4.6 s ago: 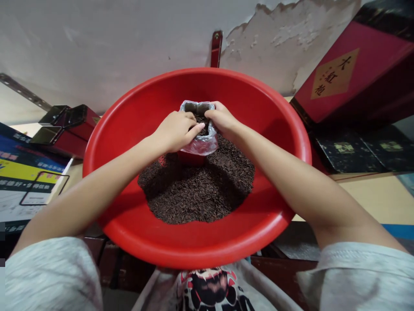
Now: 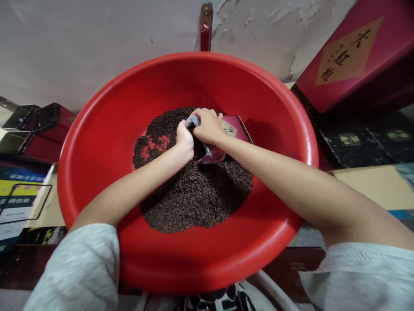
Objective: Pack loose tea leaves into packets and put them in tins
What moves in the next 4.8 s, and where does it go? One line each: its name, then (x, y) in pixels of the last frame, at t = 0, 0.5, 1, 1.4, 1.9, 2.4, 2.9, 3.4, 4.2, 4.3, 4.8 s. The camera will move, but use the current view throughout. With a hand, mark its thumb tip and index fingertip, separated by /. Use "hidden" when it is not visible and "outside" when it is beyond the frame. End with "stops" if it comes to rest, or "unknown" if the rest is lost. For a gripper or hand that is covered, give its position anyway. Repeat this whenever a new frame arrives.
red rectangular tea tin: (232, 134) (222, 128) (190, 158) (169, 169) stops
clear plastic bag of tea leaves: (206, 143) (228, 89) (200, 112) (175, 142) (172, 150) (152, 151) (161, 164) (151, 159) (152, 116) (151, 117) (159, 121)
left hand: (184, 118)/(193, 122) (228, 65)/(236, 60) (197, 172)/(169, 106) (158, 160)/(158, 162) (152, 156)/(157, 136) (131, 153)/(121, 136) unknown
right hand: (197, 129)/(190, 122) (244, 79)/(239, 62) (219, 109)/(225, 99) (192, 120)/(191, 107) (187, 115)/(193, 93) (174, 152)/(161, 130) (165, 110)/(169, 104) (190, 99)/(153, 90) (175, 116)/(179, 128) (173, 120)/(175, 128) (181, 136)/(160, 124)

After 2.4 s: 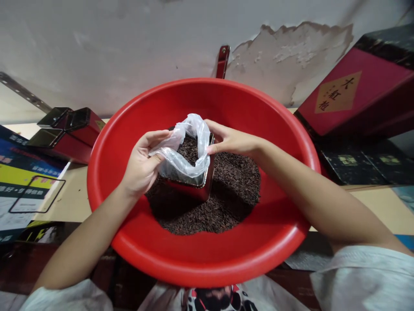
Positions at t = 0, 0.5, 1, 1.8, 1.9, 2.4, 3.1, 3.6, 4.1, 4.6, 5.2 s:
red rectangular tea tin: (191, 186) (191, 186) (191, 186) (191, 186) (191, 186) (192, 174) (195, 172) (197, 172) (194, 179) stops
clear plastic bag of tea leaves: (186, 151) (199, 160) (195, 155) (186, 124) (185, 125) (189, 129) (180, 137) (188, 146) (187, 147) (190, 152) (188, 146)
right hand: (204, 154)/(191, 136) (210, 120)/(214, 116) (237, 114)/(199, 105) (202, 126)/(201, 136) (200, 129)/(198, 136) (204, 143)/(187, 132) (193, 141)/(191, 145) (206, 143)/(195, 120) (199, 146)/(195, 134) (208, 163)/(187, 137) (200, 153)/(189, 148)

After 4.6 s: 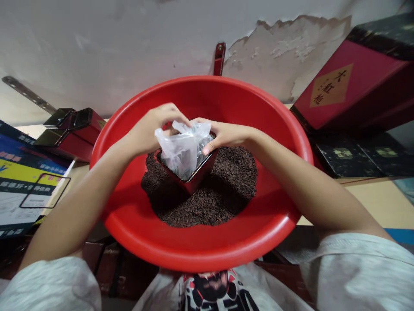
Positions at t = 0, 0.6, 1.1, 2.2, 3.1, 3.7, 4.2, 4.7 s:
clear plastic bag of tea leaves: (183, 147) (182, 141) (181, 133) (190, 143) (193, 147) (196, 148) (195, 147) (185, 149)
left hand: (182, 132)/(188, 134) (181, 135)/(176, 140) (101, 87)/(137, 70) (194, 151)/(190, 150) (184, 144)/(184, 147) (190, 142)/(189, 141) (191, 171)/(189, 147) (189, 169)/(180, 156)
right hand: (201, 157)/(182, 133) (193, 147)/(184, 143) (193, 137)/(182, 133) (196, 166)/(202, 142) (199, 169)/(204, 144) (192, 144)/(198, 139) (202, 142)/(201, 138) (191, 169)/(184, 147)

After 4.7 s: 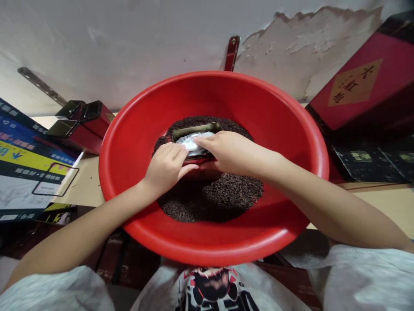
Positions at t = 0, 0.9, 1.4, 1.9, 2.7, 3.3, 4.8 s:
red rectangular tea tin: (197, 168) (195, 165) (196, 167) (202, 167) (198, 162) (203, 165) (202, 181)
clear plastic bag of tea leaves: (194, 143) (191, 142) (191, 141) (207, 143) hidden hidden hidden
black tin lid with gold emblem: (56, 179) (56, 179) (98, 163) (198, 126) (195, 131) (202, 134) (204, 161)
right hand: (199, 164)/(193, 142) (192, 165)/(190, 136) (188, 147)/(192, 128) (198, 128)/(199, 106) (210, 129)/(203, 112) (223, 126)/(216, 112) (195, 132)/(199, 139)

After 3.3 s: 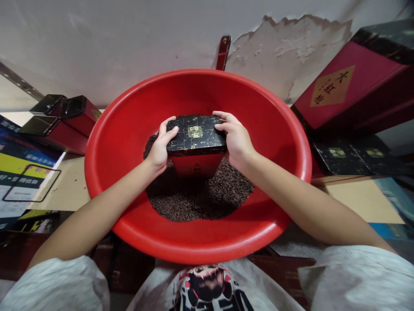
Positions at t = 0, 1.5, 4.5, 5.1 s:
red rectangular tea tin: (197, 164) (197, 181) outside outside
black tin lid with gold emblem: (195, 133) (198, 158) outside outside
left hand: (176, 128)/(176, 119) (177, 131)/(186, 137) (194, 174)/(191, 171) (192, 174)/(189, 171)
right hand: (217, 126)/(209, 111) (190, 131)/(193, 138) outside outside

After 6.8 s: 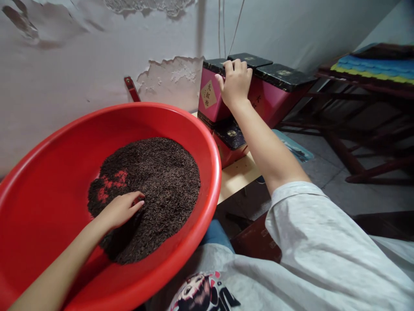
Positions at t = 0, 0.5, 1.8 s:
red tea tin with black lid: (215, 91) (214, 91) (182, 112)
left hand: (143, 201)/(144, 200) (143, 201)/(143, 199) outside
right hand: (219, 71)/(222, 67) (217, 80)/(219, 69) (137, 239)/(138, 226)

